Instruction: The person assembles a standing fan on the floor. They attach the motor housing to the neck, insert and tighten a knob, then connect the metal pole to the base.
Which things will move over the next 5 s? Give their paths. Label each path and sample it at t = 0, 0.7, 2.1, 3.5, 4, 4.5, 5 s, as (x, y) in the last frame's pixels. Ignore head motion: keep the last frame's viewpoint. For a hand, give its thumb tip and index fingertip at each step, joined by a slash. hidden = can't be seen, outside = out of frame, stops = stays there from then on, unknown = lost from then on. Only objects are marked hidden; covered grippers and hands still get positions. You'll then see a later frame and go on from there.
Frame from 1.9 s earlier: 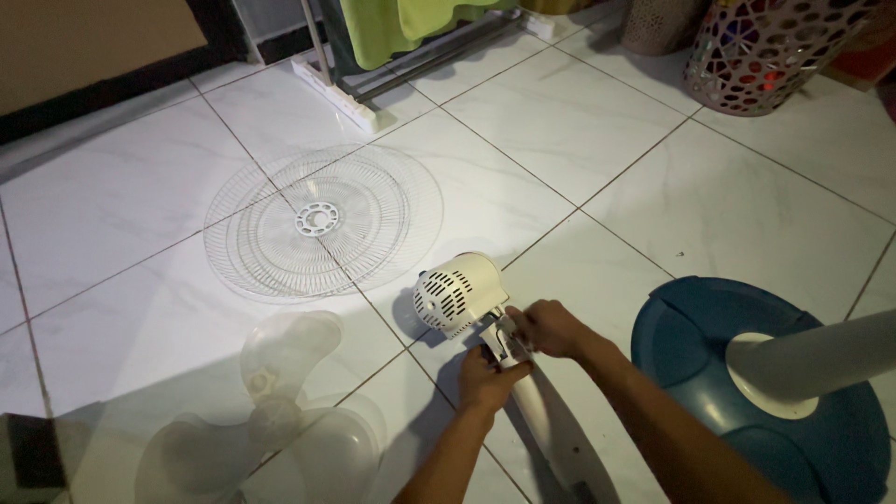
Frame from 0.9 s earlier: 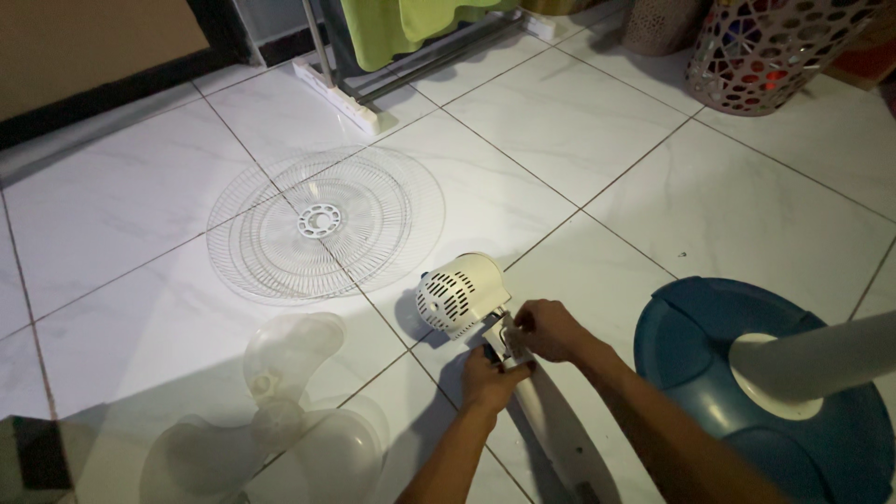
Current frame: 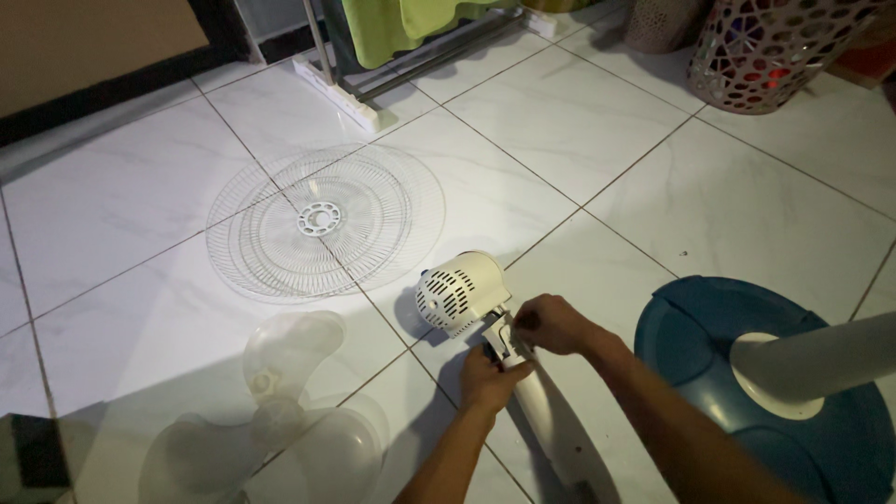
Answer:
left hand: (534, 366)/(511, 350) (506, 371)/(498, 355) (486, 330)/(494, 329) (486, 341)/(496, 352) (490, 340)/(492, 332) (485, 331)/(495, 342) (479, 329)/(486, 333)
right hand: (517, 330)/(523, 327) (508, 336)/(530, 333) (512, 380)/(532, 348) stops

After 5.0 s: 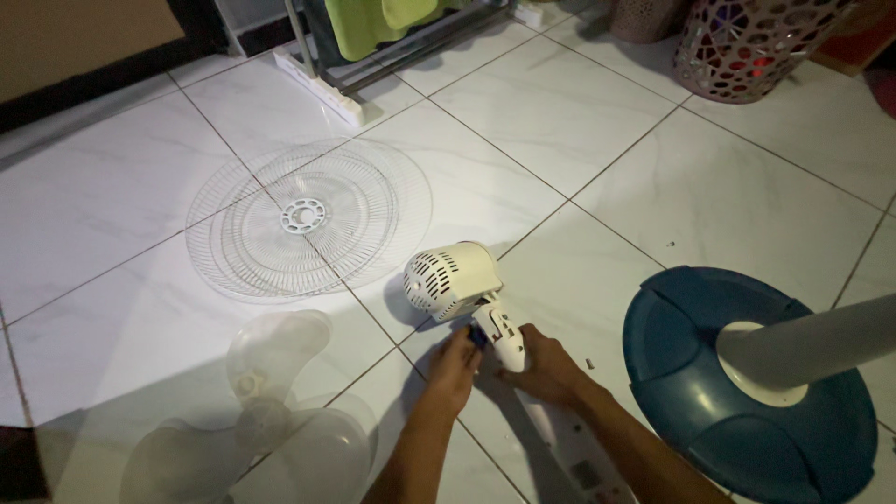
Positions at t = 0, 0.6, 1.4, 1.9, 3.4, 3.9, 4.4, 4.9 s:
left hand: (463, 329)/(471, 333) (475, 334)/(478, 328) (474, 321)/(485, 327) (471, 330)/(473, 328) (472, 320)/(483, 330) (472, 320)/(477, 321) (475, 328)/(478, 314) (477, 324)/(487, 330)
right hand: (500, 377)/(518, 343) (500, 373)/(517, 341) (491, 366)/(513, 305) (505, 375)/(509, 314) stops

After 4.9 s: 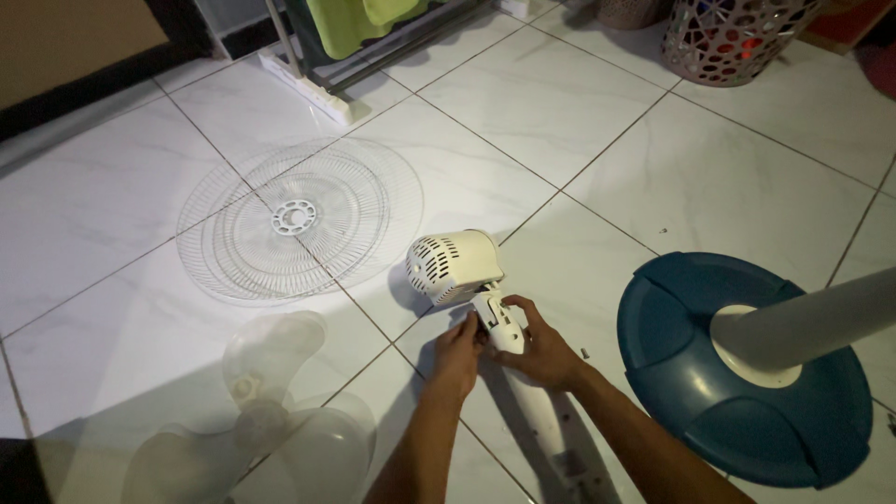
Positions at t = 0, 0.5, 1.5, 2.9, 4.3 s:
white fan motor housing with neck: (501, 326) (500, 324) (498, 323) (500, 323) (493, 350)
left hand: (472, 315)/(483, 320) (467, 309)/(480, 331) (467, 307)/(476, 325) (466, 316)/(479, 331) (513, 358)/(505, 371)
right hand: (495, 359)/(506, 300) (496, 358)/(505, 298) (493, 355)/(500, 297) (498, 353)/(503, 298) (514, 406)/(516, 340)

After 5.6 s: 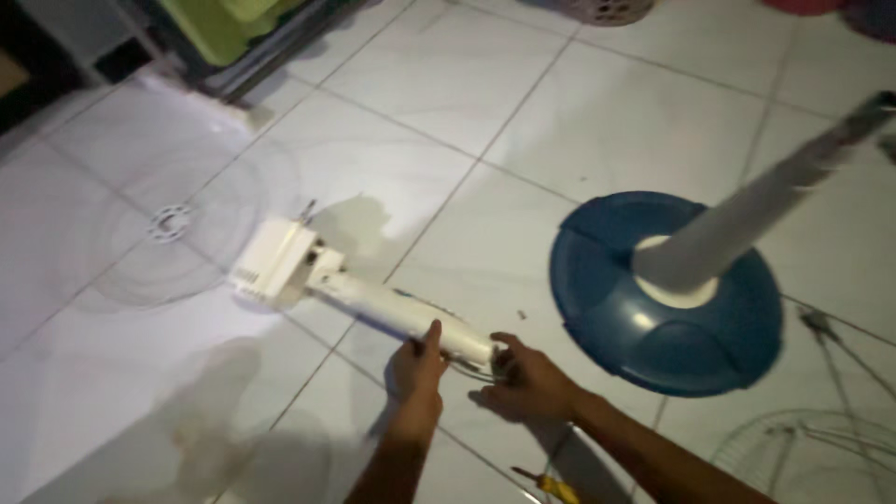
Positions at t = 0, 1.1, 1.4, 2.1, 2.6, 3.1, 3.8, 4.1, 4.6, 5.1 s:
white fan motor housing with neck: (350, 293) hidden hidden (371, 274) stops
fan stand pole with blue base: (697, 253) (791, 245) (810, 247) (785, 260) (726, 299) (774, 278) (875, 282) (887, 306) (818, 313) (854, 342)
left hand: (437, 324)/(438, 335) (777, 208)/(738, 161) (874, 185)/(831, 131) (722, 117)/(690, 116) (572, 147)/(576, 160) (492, 188)/(516, 169) (421, 238)/(449, 244) (447, 250)/(472, 253) (467, 296)/(452, 317) (496, 273)/(481, 292)
right hand: (487, 393)/(492, 337) (765, 197)/(831, 183) (760, 212)/(811, 179) (680, 237)/(666, 158) (636, 272)/(607, 236) (615, 275)/(606, 219) (743, 311)/(713, 271) (583, 319)/(586, 271) (546, 302)/(570, 292) (594, 316)/(613, 311)

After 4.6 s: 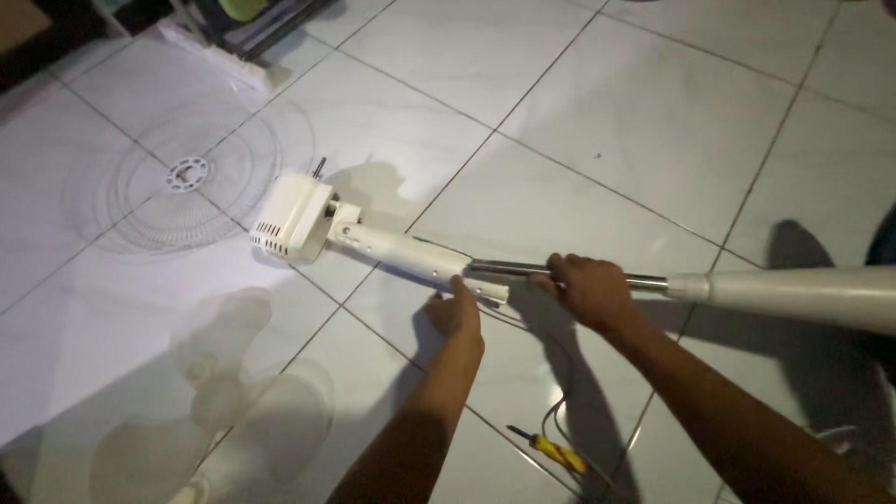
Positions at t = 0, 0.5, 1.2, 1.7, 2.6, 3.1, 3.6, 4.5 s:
white fan motor housing with neck: (364, 239) (361, 241) (359, 227) (359, 226) (355, 225) (353, 226) (348, 223) (344, 222)
fan stand pole with blue base: (798, 297) (835, 328) (837, 317) (838, 313) (826, 309) (808, 313) (775, 307) (781, 303)
left hand: (455, 273)/(440, 295) (484, 251)/(469, 270) (460, 224)/(466, 240) (456, 230)/(480, 232) (462, 226)/(479, 238) (462, 236)/(473, 248) (461, 238)/(468, 255) (462, 244)/(477, 259)
right hand: (532, 281)/(557, 272) (580, 297)/(599, 292) (573, 276)/(598, 280) (577, 273)/(601, 267) (564, 274)/(579, 262) (547, 280)/(560, 268) (527, 278)/(540, 263) (527, 306)/(538, 305)

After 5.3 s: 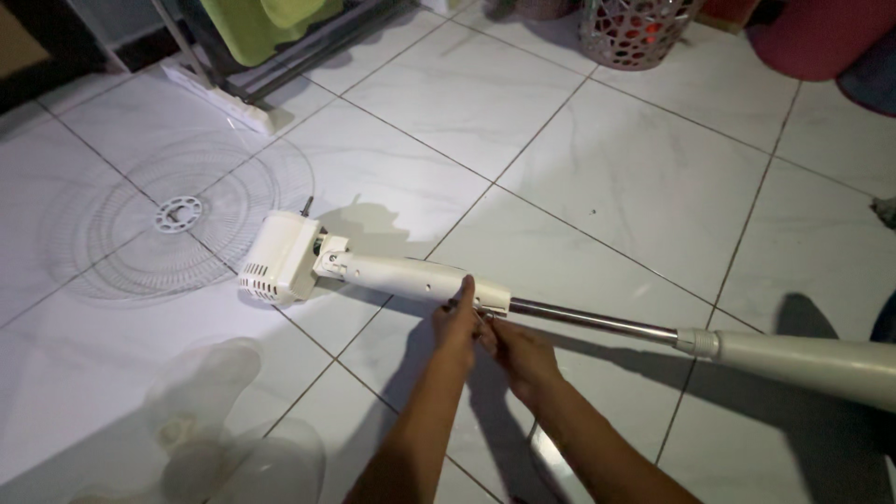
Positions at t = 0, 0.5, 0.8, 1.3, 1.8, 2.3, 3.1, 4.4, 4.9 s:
left hand: (470, 281)/(475, 304) (468, 284)/(472, 304) (471, 284)/(471, 304) (477, 283)/(479, 306) (479, 283)/(482, 307) (477, 283)/(480, 307) (475, 282)/(478, 309) (482, 278)/(456, 302) (476, 281)/(458, 309)
right hand: (500, 322)/(487, 324) (492, 317)/(487, 318) (500, 325)/(495, 322) (503, 322)/(500, 326) (501, 322)/(500, 320) (501, 318)/(488, 318) (500, 320)/(484, 322) (595, 320)/(585, 315) (591, 317)/(582, 316)

